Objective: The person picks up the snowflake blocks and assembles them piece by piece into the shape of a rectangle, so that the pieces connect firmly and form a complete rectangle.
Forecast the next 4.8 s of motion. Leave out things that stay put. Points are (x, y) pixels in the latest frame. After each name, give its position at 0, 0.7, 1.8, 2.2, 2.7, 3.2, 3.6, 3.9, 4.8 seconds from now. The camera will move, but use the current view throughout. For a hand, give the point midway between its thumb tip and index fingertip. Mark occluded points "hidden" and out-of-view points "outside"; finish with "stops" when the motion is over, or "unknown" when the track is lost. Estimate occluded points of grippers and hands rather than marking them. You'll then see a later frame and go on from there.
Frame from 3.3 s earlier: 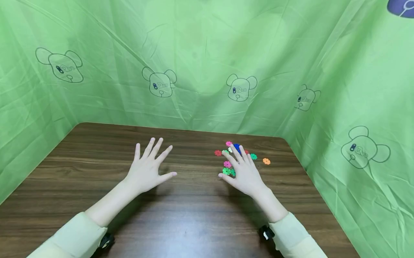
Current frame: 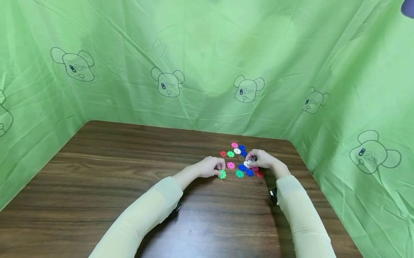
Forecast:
light green snowflake block: (223, 174) (215, 172) (197, 157) (198, 161) (197, 164) (196, 166) (198, 166) (198, 165) (194, 165)
white snowflake block: (247, 163) (248, 159) (222, 157) (214, 162) (207, 165) (205, 167) (205, 168) (205, 167) (202, 166)
left hand: (222, 174) (215, 172) (195, 160) (196, 164) (196, 167) (194, 168) (196, 169) (197, 168) (193, 168)
right hand: (247, 165) (247, 160) (222, 155) (213, 160) (206, 163) (205, 164) (205, 165) (204, 164) (207, 161)

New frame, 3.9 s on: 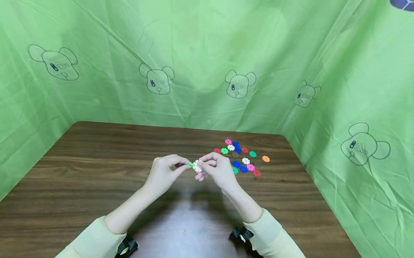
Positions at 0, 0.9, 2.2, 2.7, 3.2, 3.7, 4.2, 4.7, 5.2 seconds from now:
light green snowflake block: (190, 165) (186, 165) (172, 164) (173, 163) (173, 161) (175, 159) (180, 158) (185, 159) (186, 161)
white snowflake block: (197, 166) (194, 166) (181, 166) (182, 164) (181, 163) (184, 161) (189, 161) (194, 161) (195, 163)
teal green snowflake block: (235, 171) (235, 171) (235, 171) (234, 170) (234, 166) (231, 159) (217, 158) (207, 162) (204, 163)
left hand: (189, 167) (186, 167) (173, 167) (174, 166) (175, 163) (176, 161) (181, 160) (186, 161) (189, 164)
right hand: (197, 163) (200, 160) (232, 172) (233, 171) (233, 166) (229, 158) (215, 158) (206, 163) (204, 163)

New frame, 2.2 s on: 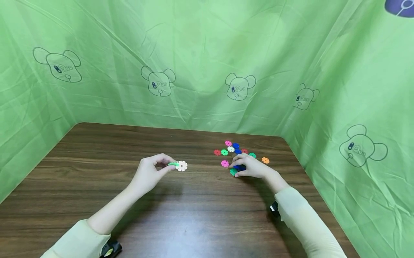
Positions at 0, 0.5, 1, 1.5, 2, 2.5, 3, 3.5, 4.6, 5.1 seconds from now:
light green snowflake block: (173, 164) (174, 163) (174, 161) (176, 159) (181, 159) (186, 160) (187, 161) (186, 163) (186, 168) (188, 164)
white snowflake block: (182, 166) (182, 165) (182, 163) (185, 162) (189, 161) (194, 162) (195, 163) (195, 166) (195, 171) (197, 166)
teal green snowflake block: (233, 171) (234, 170) (234, 166) (231, 158) (217, 157) (208, 160) (205, 161) (206, 165) (205, 171) (206, 167)
left hand: (174, 167) (175, 166) (175, 163) (177, 161) (182, 160) (187, 161) (190, 164) (192, 167) (192, 172) (199, 169)
right hand: (232, 173) (233, 172) (233, 167) (229, 159) (216, 159) (207, 163) (204, 164) (203, 166) (204, 173) (205, 167)

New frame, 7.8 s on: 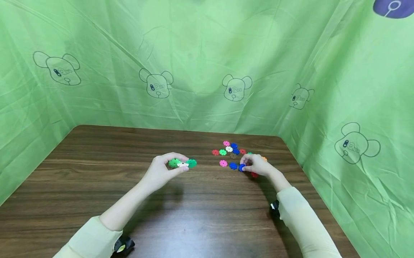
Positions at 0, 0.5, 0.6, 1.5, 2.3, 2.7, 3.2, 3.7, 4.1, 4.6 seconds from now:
blue snowflake block: (242, 168) (237, 157) (235, 156) (212, 156) (206, 161) (202, 163) stops
left hand: (186, 166) (186, 165) (186, 165) (188, 163) (194, 164) stops
right hand: (241, 168) (236, 158) (234, 156) (212, 156) (205, 159) (203, 160) stops

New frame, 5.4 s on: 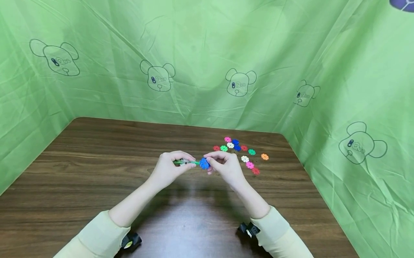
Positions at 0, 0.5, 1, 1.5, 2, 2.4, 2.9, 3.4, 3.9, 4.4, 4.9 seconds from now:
light green snowflake block: (177, 162) (176, 160) (179, 163) (175, 164) (169, 164) (168, 165) (169, 165) (168, 163) (169, 161) (172, 161) (173, 161)
white snowflake block: (184, 162) (182, 160) (185, 163) (181, 164) (174, 163) (173, 164) (174, 163) (173, 162) (174, 160) (177, 160) (179, 159)
teal green snowflake block: (195, 163) (193, 161) (195, 164) (190, 165) (183, 164) (182, 165) (182, 165) (181, 163) (183, 161) (185, 160) (188, 159)
blue snowflake block: (205, 163) (202, 164) (202, 166) (197, 165) (191, 165) (189, 166) (189, 166) (189, 165) (190, 161) (193, 161) (195, 161)
dark blue snowflake block: (235, 163) (235, 163) (235, 163) (235, 163) (235, 163) (235, 163) (234, 163) (236, 161) (232, 152) (222, 153) (210, 160)
left hand: (194, 164) (193, 163) (196, 167) (190, 168) (183, 167) (181, 167) (182, 168) (182, 166) (183, 164) (187, 162) (189, 162)
right hand: (204, 159) (202, 161) (201, 162) (208, 162) (227, 160) (233, 161) (232, 164) (234, 161) (231, 152) (220, 153) (209, 160)

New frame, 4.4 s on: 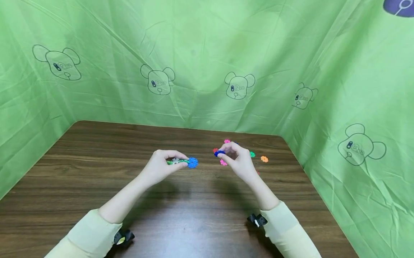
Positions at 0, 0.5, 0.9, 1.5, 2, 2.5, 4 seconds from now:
dark blue snowflake block: (219, 153) (207, 159) (204, 161) (203, 163) stops
right hand: (218, 154) (207, 161) (204, 163) (202, 165) stops

